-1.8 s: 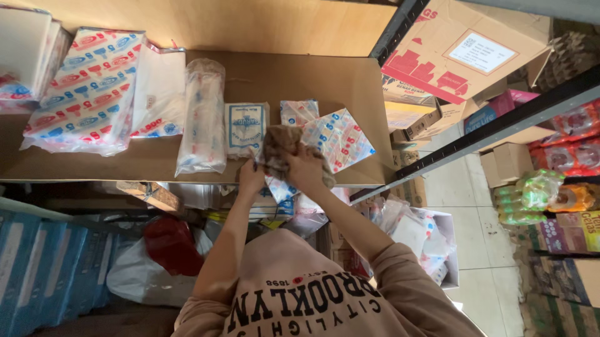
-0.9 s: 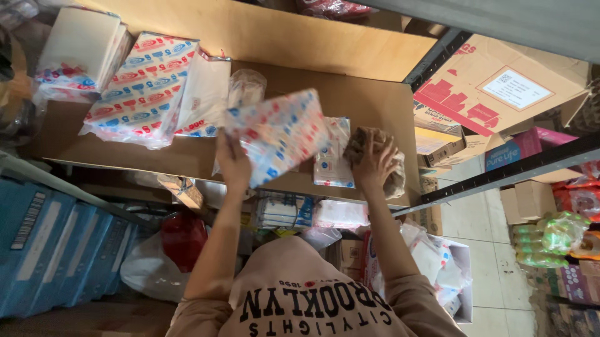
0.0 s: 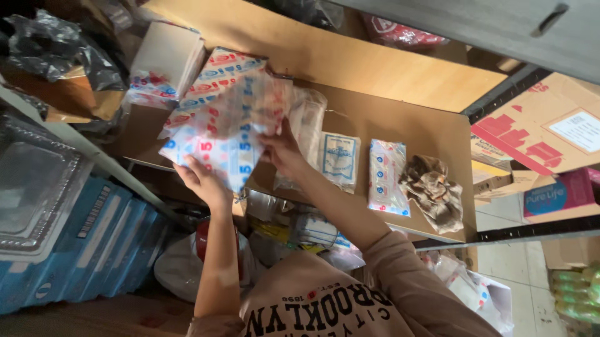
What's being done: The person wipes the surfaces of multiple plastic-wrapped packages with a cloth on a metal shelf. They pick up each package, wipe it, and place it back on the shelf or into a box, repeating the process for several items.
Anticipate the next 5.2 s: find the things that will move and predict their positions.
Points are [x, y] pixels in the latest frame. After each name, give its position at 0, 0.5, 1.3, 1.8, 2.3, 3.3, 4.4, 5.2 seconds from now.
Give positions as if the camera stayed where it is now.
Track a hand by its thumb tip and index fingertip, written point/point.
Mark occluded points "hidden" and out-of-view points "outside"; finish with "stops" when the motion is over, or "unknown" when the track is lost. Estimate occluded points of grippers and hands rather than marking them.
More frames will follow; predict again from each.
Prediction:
brown cloth rag: [432, 192] [432, 192] [432, 192] [432, 192] [432, 192] [454, 194] [462, 194] [427, 172]
large plastic pack with red and blue 5-5 print: [231, 129] [214, 98] [235, 100] stops
left hand: [188, 159]/[187, 149] [203, 137]/[180, 138] [222, 136]/[202, 138] [341, 162]/[328, 150] [403, 212]/[396, 194] [423, 212]/[405, 180] [396, 196]/[396, 181] [405, 219]/[403, 212]
right hand: [260, 137]/[274, 113] [236, 132]/[239, 121] [268, 167]/[268, 149] [357, 187]/[363, 172] [419, 199]/[453, 178] [447, 203]/[480, 187] [457, 185]/[478, 172] [410, 174]/[406, 159]

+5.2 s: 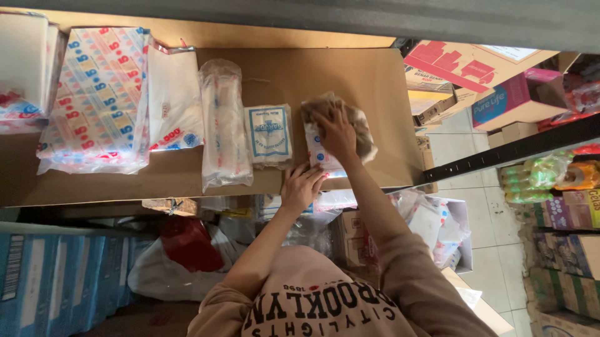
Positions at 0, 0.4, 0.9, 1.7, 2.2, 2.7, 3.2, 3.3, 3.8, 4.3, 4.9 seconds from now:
brown cloth rag: [337, 122] [369, 145] [378, 162] stops
small plastic pack with blue dots and red print: [323, 148] [323, 148] [323, 148] [323, 148] [330, 138] [302, 120] [234, 98] [230, 102] [231, 93] [226, 90] [215, 105]
long clear-wrapped plastic bundle: [224, 124] [224, 124] [223, 119] [335, 97] [359, 97] [346, 100] stops
left hand: [324, 178]/[322, 171] [285, 152]/[271, 142] [243, 145]/[194, 113] [322, 111]/[310, 104] [326, 141]/[304, 131] [291, 115]/[286, 111] [212, 116]/[190, 106] [214, 126]/[188, 110] [213, 131]/[194, 111] [214, 134]/[200, 117] [253, 137]/[247, 128]
right hand: [323, 128]/[314, 114] [347, 146]/[349, 128] [248, 158]/[249, 139] [346, 129]/[352, 100] [366, 128]/[387, 113] [318, 123]/[337, 103] [248, 105]/[250, 90] [242, 106]/[245, 92] [249, 116]/[260, 99] [241, 116]/[249, 100] [268, 137]/[268, 127]

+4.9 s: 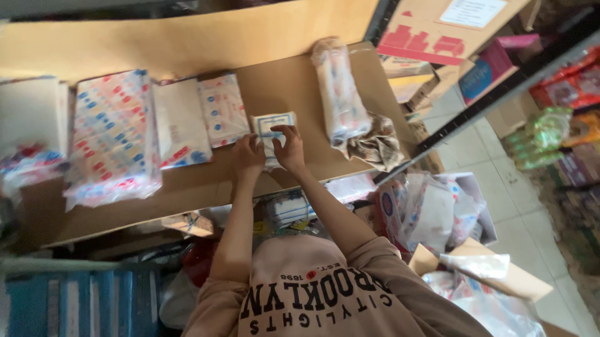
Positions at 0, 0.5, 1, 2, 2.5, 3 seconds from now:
small white packet with blue ship print: [276, 137] [247, 164] stops
flat white plastic pack: [436, 213] [436, 213] [436, 213] [407, 219] [402, 220] [424, 209]
left hand: [261, 143]/[255, 136] [341, 173]/[342, 163] [422, 219]/[425, 204] [409, 239]/[409, 229] [396, 238]/[395, 229] [422, 210]/[424, 185]
right hand: [275, 140]/[274, 130] [334, 182]/[337, 169] [409, 221]/[409, 216] [414, 224]/[424, 226] [404, 216]/[410, 221] [416, 226]/[420, 218]

